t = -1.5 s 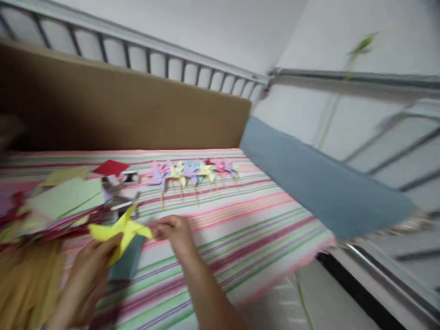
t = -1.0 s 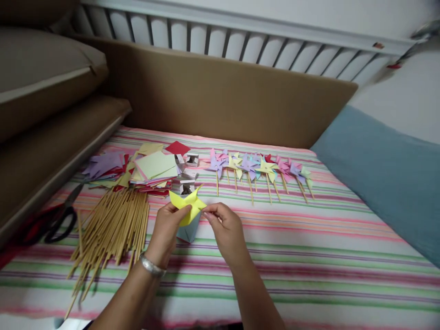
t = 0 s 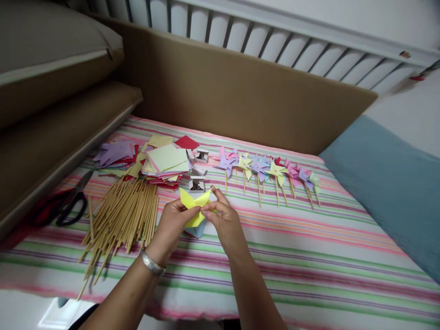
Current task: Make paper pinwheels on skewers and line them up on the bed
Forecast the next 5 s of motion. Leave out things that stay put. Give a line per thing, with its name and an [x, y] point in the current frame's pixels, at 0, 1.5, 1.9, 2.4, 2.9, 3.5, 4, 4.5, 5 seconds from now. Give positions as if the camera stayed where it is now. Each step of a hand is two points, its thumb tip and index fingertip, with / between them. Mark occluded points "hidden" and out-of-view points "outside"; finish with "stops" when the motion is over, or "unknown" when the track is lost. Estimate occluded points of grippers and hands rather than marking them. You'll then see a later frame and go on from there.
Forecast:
bright yellow paper pinwheel: [196, 206] [200, 212] [200, 211] [200, 212] [200, 211] [155, 180] [151, 187] [96, 177] [87, 174]
left hand: [203, 206]/[202, 202] [208, 212]/[206, 205] [207, 212]/[206, 205] [206, 213]/[205, 206] [206, 211]/[205, 206] [157, 183]/[151, 175] [155, 188]/[151, 182] [106, 177]/[99, 176] [94, 176]/[90, 174]
right hand: [204, 211]/[201, 209] [207, 212]/[209, 213] [206, 212]/[209, 212] [205, 213]/[208, 213] [205, 213]/[210, 207] [216, 203]/[215, 196] [202, 207]/[201, 203] [176, 211]/[174, 208] [152, 210]/[155, 215]

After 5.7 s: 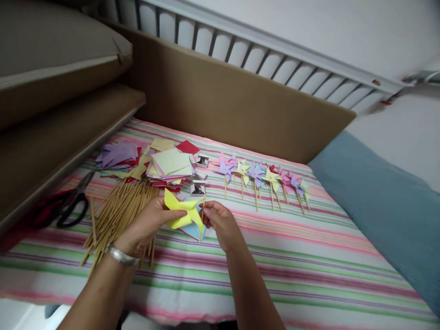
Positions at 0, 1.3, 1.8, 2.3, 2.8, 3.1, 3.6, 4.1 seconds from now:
bright yellow paper pinwheel: [186, 212] [223, 219] [217, 217] [216, 217] [216, 216] [216, 216] [212, 215] [210, 211]
wooden skewer: [202, 220] [217, 213] [212, 210] [212, 210] [212, 209] [211, 209] hidden hidden
left hand: [188, 212]/[188, 204] [211, 213]/[217, 212] [206, 212]/[211, 212] [206, 212]/[211, 211] [208, 211]/[211, 212] [208, 211]/[210, 212] [206, 210]/[207, 213] [202, 209]/[204, 208]
right hand: [203, 209]/[201, 208] [218, 212]/[216, 212] [214, 213]/[211, 209] [215, 214]/[212, 209] [217, 215]/[212, 209] [218, 217]/[211, 208] [216, 215]/[210, 213] [216, 213]/[209, 213]

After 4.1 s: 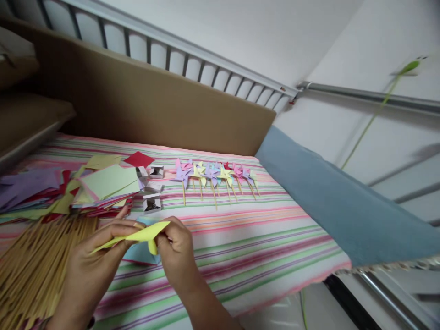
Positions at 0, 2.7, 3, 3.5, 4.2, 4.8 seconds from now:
bright yellow paper pinwheel: [143, 236] [239, 179] stops
light blue paper square: [143, 249] [143, 249] [143, 249] [134, 248] [139, 243] [140, 243]
left hand: [137, 235]/[139, 232] [159, 277]/[165, 269] [153, 287]/[162, 280] [82, 234]/[83, 227] [113, 223]/[114, 221] [112, 225]/[113, 222]
right hand: [158, 233]/[147, 236] [237, 194]/[234, 195] [177, 218]/[174, 218] [144, 260]/[147, 241] [144, 263]/[143, 240] [143, 267]/[144, 245]

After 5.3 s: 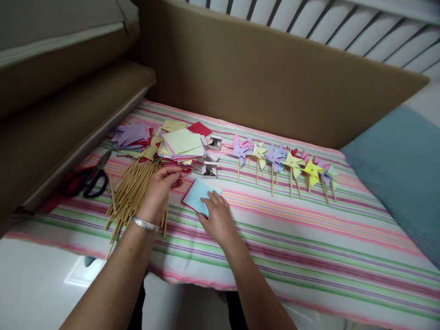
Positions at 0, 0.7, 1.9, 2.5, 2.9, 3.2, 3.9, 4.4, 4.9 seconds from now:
light blue paper square: [199, 196] [204, 198] [199, 175] [220, 193] [235, 187] [211, 193] [204, 188] [210, 191] [208, 192]
left hand: [183, 172]/[181, 171] [196, 201]/[200, 189] [195, 177]/[197, 178] [211, 192]/[214, 194] [206, 180]/[204, 176] [200, 175]/[213, 185] [203, 183]/[202, 184] [210, 187]/[209, 187] [211, 194]/[204, 185]
right hand: [199, 213]/[200, 199] [219, 210]/[213, 197] [227, 192]/[227, 181] [231, 192]/[238, 171] [248, 189]/[245, 188] [225, 204]/[216, 203] [210, 203]/[208, 204] [214, 196]/[214, 198] [212, 197]/[214, 194]

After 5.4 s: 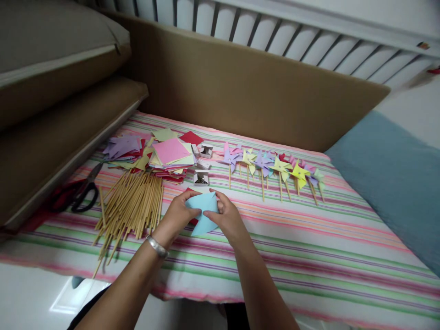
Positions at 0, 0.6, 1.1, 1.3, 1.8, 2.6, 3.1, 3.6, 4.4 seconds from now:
light blue paper square: [204, 211] [205, 206] [202, 204] [191, 195] [190, 196] [199, 204] [200, 205] [208, 218] [212, 205]
left hand: [202, 210]/[203, 196] [207, 203]/[205, 198] [204, 202]/[202, 201] [191, 193]/[187, 192] [191, 194]/[190, 193] [203, 207]/[201, 206] [204, 207]/[206, 210] [205, 220]/[205, 221] [212, 205]/[210, 203]
right hand: [205, 212]/[209, 189] [207, 205]/[213, 190] [208, 201]/[214, 187] [214, 201]/[215, 189] [208, 212]/[200, 211] [205, 208]/[204, 210] [206, 208]/[206, 210] [211, 219]/[207, 196] [213, 203]/[215, 193]

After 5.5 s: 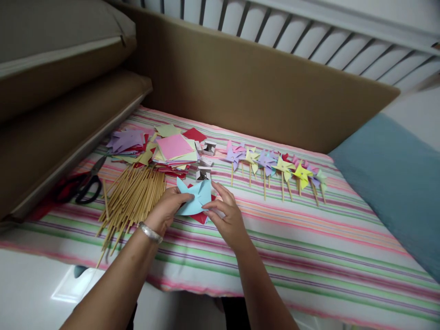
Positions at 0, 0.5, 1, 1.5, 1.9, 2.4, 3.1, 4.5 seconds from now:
light blue paper square: [196, 197] [201, 202] [203, 203] [203, 204] [208, 217] [211, 219] [212, 198] [197, 193]
left hand: [196, 196]/[194, 194] [204, 205]/[205, 201] [208, 204]/[206, 202] [205, 205]/[205, 201] [208, 220]/[211, 219] [211, 223]/[214, 207] [217, 200]/[216, 196] [201, 195]/[199, 193]
right hand: [207, 209]/[203, 209] [206, 205]/[206, 207] [207, 206]/[207, 207] [208, 206]/[208, 204] [211, 216]/[207, 203] [214, 219]/[209, 200] [217, 197]/[229, 180] [206, 205]/[203, 204]

